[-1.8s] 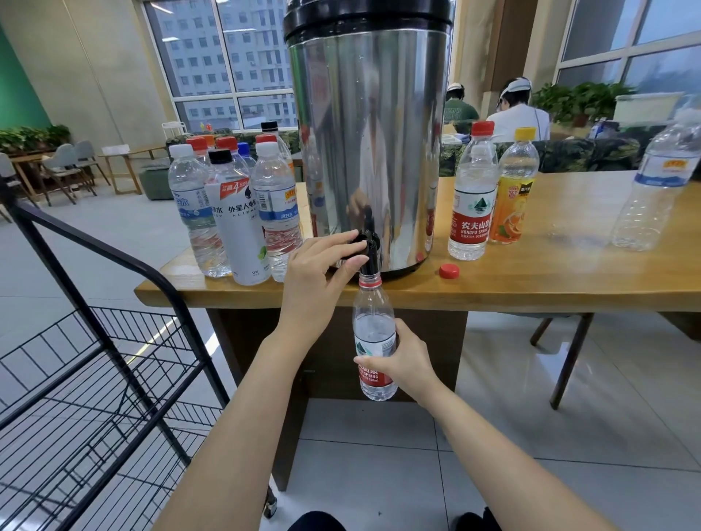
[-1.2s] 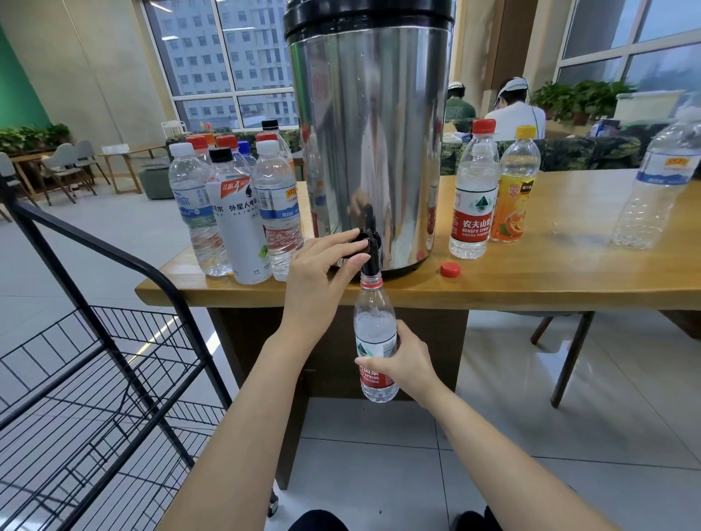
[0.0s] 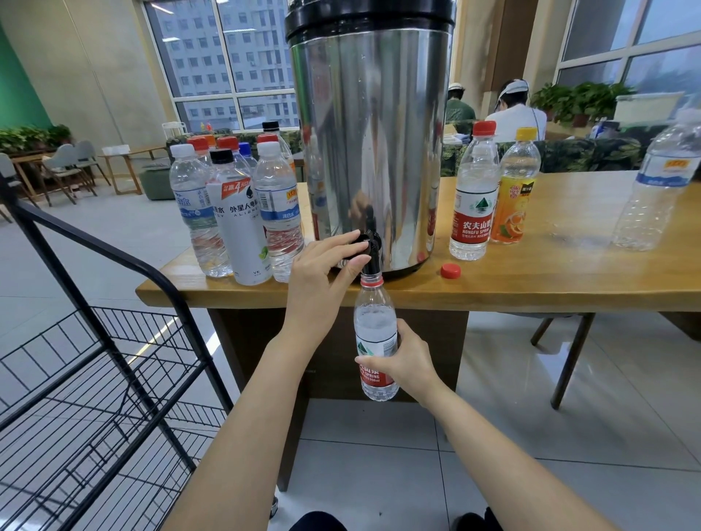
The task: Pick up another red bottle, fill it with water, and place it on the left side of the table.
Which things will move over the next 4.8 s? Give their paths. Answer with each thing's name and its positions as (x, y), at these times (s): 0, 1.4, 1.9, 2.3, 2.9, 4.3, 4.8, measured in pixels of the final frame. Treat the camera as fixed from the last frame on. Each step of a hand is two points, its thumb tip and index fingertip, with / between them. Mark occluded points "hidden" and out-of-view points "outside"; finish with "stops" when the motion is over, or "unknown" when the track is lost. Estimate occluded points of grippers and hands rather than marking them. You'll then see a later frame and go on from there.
clear water bottle with red and white label: (376, 339) (376, 340) (377, 339) (381, 340) (402, 342) (442, 348) (489, 361)
red bottle cap: (450, 269) (450, 269) (450, 269) (450, 269) (450, 269) (469, 266) (511, 265)
black dispenser tap lever: (361, 241) (362, 243) (365, 238) (367, 211) stops
left hand: (361, 256)/(362, 239) (360, 259)/(361, 240) (360, 244)/(365, 232) (363, 215)/(359, 192) (426, 355)/(404, 318) (479, 350)/(451, 317) (531, 363)/(514, 332)
right hand: (356, 358)/(378, 319) (355, 357)/(377, 319) (356, 357)/(377, 320) (361, 362)/(381, 324) (389, 376)/(395, 328) (461, 268)/(449, 255) (514, 232)/(550, 267)

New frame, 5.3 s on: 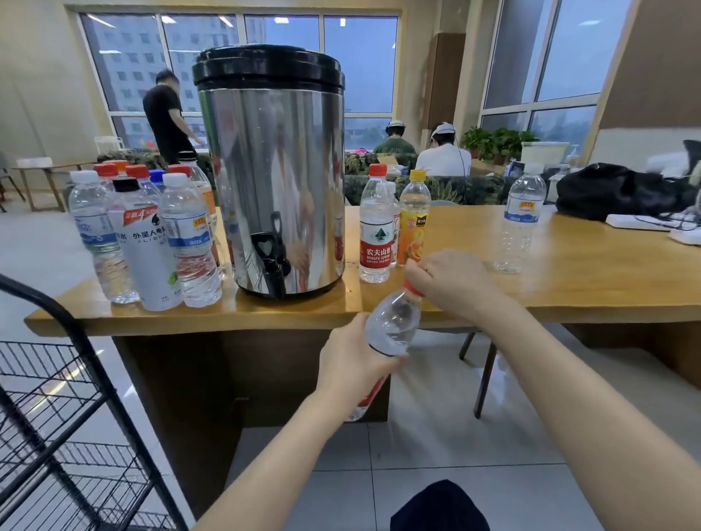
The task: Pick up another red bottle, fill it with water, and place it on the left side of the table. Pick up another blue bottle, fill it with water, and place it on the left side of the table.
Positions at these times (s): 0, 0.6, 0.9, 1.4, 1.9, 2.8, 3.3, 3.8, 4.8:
clear water bottle with red and white label: (380, 350) (413, 234) (420, 231) (414, 226) stops
red bottle cap: (413, 287) (417, 163) (428, 172) (422, 170) stops
clear water bottle with blue label: (521, 219) (521, 219) (521, 219) (521, 219) (521, 219) (368, 327) (324, 380) (311, 390) (289, 361)
white bottle cap: (533, 168) (533, 168) (533, 168) (533, 168) (533, 168) (398, 286) hidden hidden hidden
left hand: (406, 350)/(385, 329) (440, 220)/(412, 218) (418, 242)/(387, 218) (437, 248)/(426, 222) (470, 258)/(465, 240) (375, 364)/(361, 326) (331, 409)/(336, 377) (325, 387)/(322, 380) (303, 362)/(281, 337)
right hand: (406, 256)/(435, 286) (390, 289)/(411, 257) (400, 277)/(422, 252) (462, 256)/(492, 249) (492, 252)/(533, 239) (403, 255)/(416, 303) (330, 290)/(348, 314) (365, 295)/(359, 284) (263, 237)/(258, 229)

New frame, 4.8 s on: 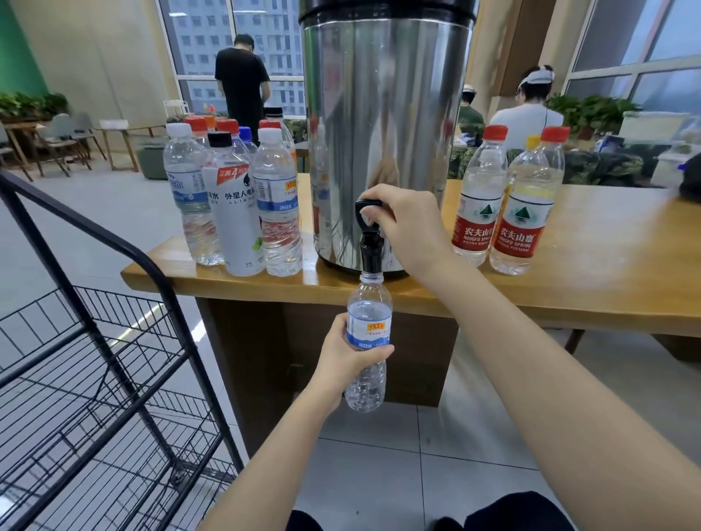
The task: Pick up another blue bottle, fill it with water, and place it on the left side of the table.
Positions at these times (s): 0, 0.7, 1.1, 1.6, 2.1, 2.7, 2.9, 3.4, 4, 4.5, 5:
black dispenser tap lever: (369, 214) (383, 243) (388, 240) stops
right hand: (367, 205)/(361, 196) (367, 255)/(383, 246) (380, 250)/(390, 241) (382, 249)/(391, 245) stops

